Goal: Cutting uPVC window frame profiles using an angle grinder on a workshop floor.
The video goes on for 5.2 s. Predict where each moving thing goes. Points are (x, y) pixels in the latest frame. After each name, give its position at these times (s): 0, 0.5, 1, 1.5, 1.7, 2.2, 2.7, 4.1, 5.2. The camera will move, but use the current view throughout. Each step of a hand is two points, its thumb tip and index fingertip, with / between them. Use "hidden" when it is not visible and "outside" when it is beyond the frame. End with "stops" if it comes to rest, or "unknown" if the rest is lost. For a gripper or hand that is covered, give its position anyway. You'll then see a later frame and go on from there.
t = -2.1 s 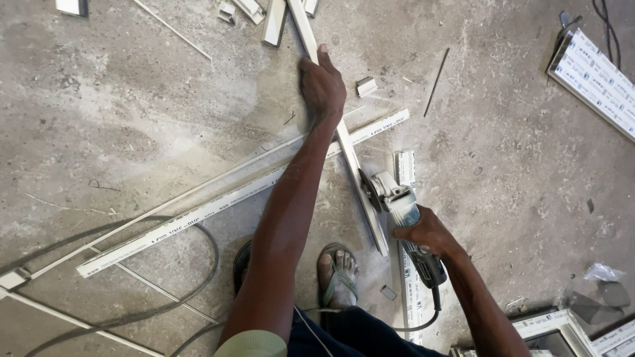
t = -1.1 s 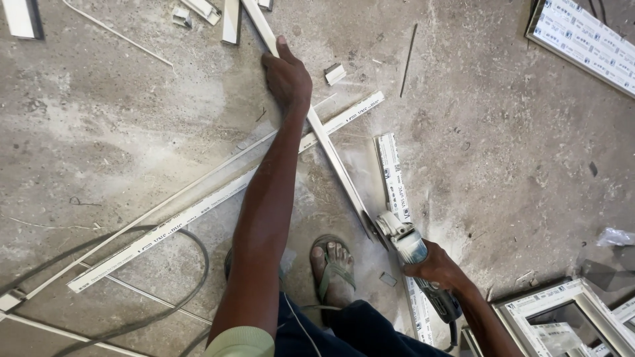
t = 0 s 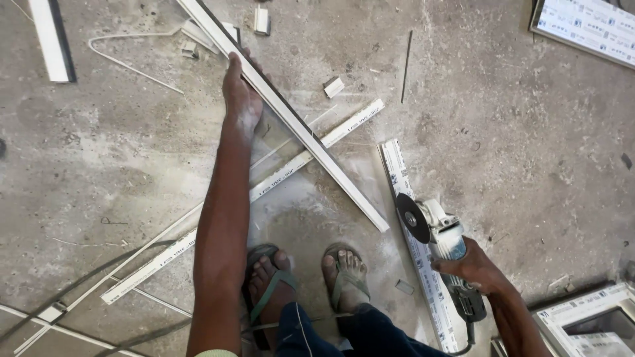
long white uPVC strip: (275, 104) (260, 92) (258, 94) (293, 121) (298, 127) (315, 136) (317, 138) stops
corded angle grinder: (449, 247) (450, 247) (441, 237) (422, 242) (420, 240) (416, 238) (413, 240) (408, 234) (406, 226)
left hand: (232, 54)/(243, 49) (200, 31)/(225, 27) (191, 13)/(224, 24) (255, 57)/(250, 71) (267, 58)/(254, 74) (284, 49)/(264, 61) (284, 47)/(269, 60) stops
right hand: (432, 268)/(437, 250) (434, 264)/(438, 250) (423, 258)/(430, 239) (410, 264)/(413, 239) (409, 263)/(411, 237) (405, 260)/(407, 237) (403, 261)/(406, 240) (399, 255)/(404, 236) (395, 247)/(401, 230)

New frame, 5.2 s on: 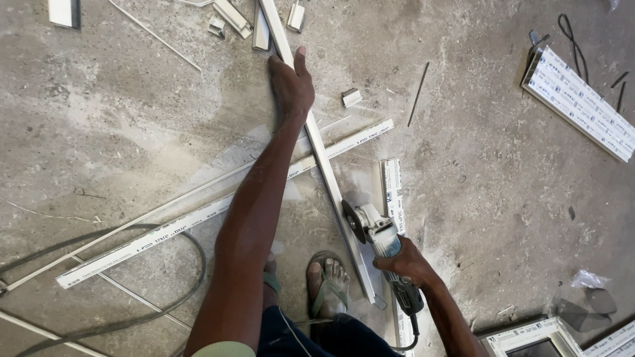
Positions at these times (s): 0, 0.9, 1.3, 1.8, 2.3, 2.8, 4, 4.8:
corded angle grinder: (388, 246) (387, 244) (385, 240) (382, 237) (381, 235) (381, 229) (381, 220) (378, 215)
right hand: (376, 266)/(382, 250) (375, 263)/(381, 245) (374, 260)/(379, 244) (373, 259)/(380, 238) (371, 254)/(377, 234) (368, 250)/(377, 228) (367, 239)/(376, 218) (364, 236)/(373, 211)

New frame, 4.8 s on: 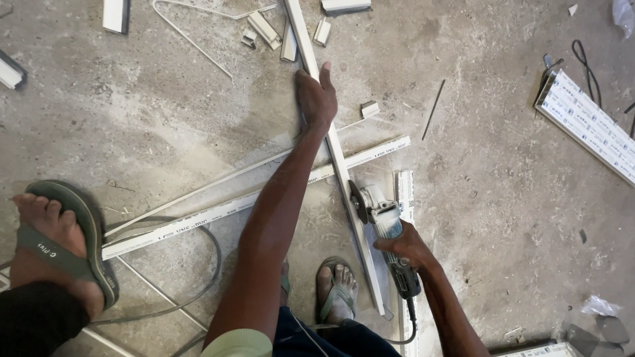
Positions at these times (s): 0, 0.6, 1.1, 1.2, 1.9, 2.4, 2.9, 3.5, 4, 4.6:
long white uPVC strip: (335, 151) (339, 129) (316, 112) (315, 104) (319, 151) (329, 159) (327, 152) (336, 158) stops
corded angle grinder: (390, 229) (402, 192) (400, 208) (399, 212) (396, 235) (397, 239) (398, 241) (398, 248) (396, 247) (392, 243)
left hand: (326, 63)/(307, 71) (334, 54)/(312, 68) (306, 36)/(282, 49) (306, 27)/(281, 43) (291, 59)/(279, 71) (326, 79)/(312, 92) (311, 41)/(310, 74) (326, 50)/(323, 79) stops
right hand: (375, 248)/(385, 225) (372, 224)/(376, 214) unknown

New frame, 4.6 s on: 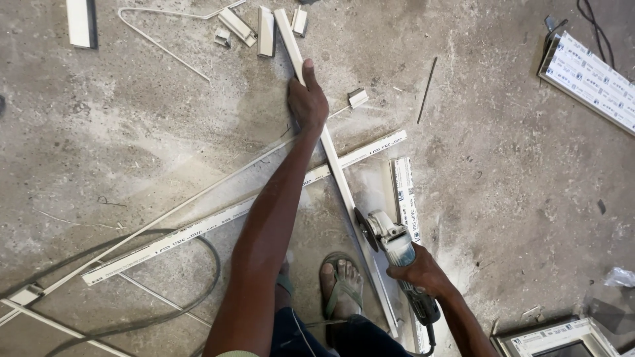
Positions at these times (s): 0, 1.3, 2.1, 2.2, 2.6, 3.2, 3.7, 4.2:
corded angle grinder: (402, 254) (398, 246) (396, 242) (396, 242) (394, 238) (394, 234) (396, 231) (405, 239)
right hand: (391, 273)/(398, 259) (384, 265)/(395, 247) (383, 261)/(392, 243) (382, 260)/(391, 243) (382, 258)/(391, 239) (381, 254)/(390, 234) (382, 251)/(393, 232) (389, 258)/(399, 241)

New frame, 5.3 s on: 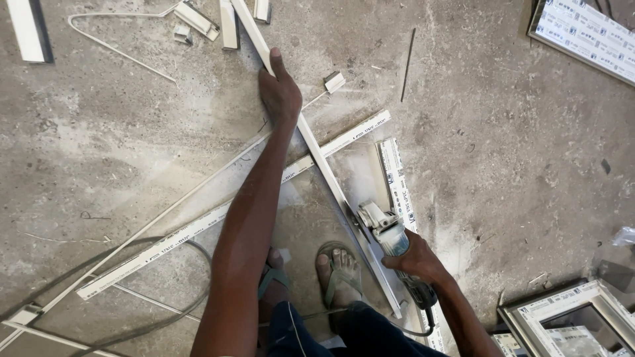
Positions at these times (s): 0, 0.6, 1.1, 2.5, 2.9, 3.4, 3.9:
long white uPVC strip: (315, 150) (322, 160) (323, 162) (324, 161) (327, 162) stops
corded angle grinder: (394, 243) (387, 232) (381, 217) (379, 212) (379, 209) (379, 208) (378, 204)
left hand: (275, 49)/(280, 71) (279, 48)/(279, 70) (282, 51)/(283, 72) (286, 50)/(288, 73) (291, 49)/(292, 73) stops
right hand: (386, 264)/(392, 238) (377, 252)/(386, 228) (368, 237)/(381, 211) (362, 232)/(384, 202) (365, 229)/(375, 207) stops

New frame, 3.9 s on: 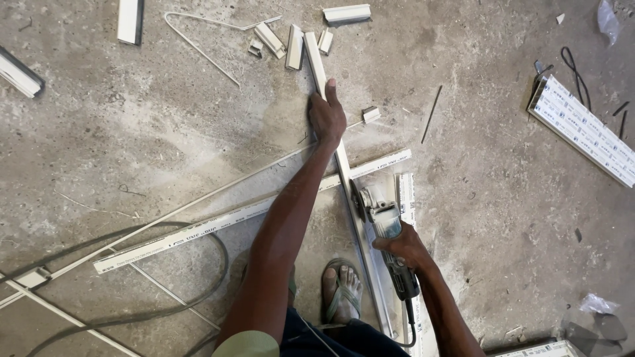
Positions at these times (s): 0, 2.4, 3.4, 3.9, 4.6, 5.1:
long white uPVC strip: (347, 183) (341, 220) (370, 233) (370, 234) stops
corded angle grinder: (388, 228) hidden (415, 270) stops
left hand: (333, 82)/(328, 100) (319, 116)/(322, 96) (336, 96)/(332, 111) (340, 94)/(337, 110) (342, 94)/(342, 112) (344, 95)/(345, 114)

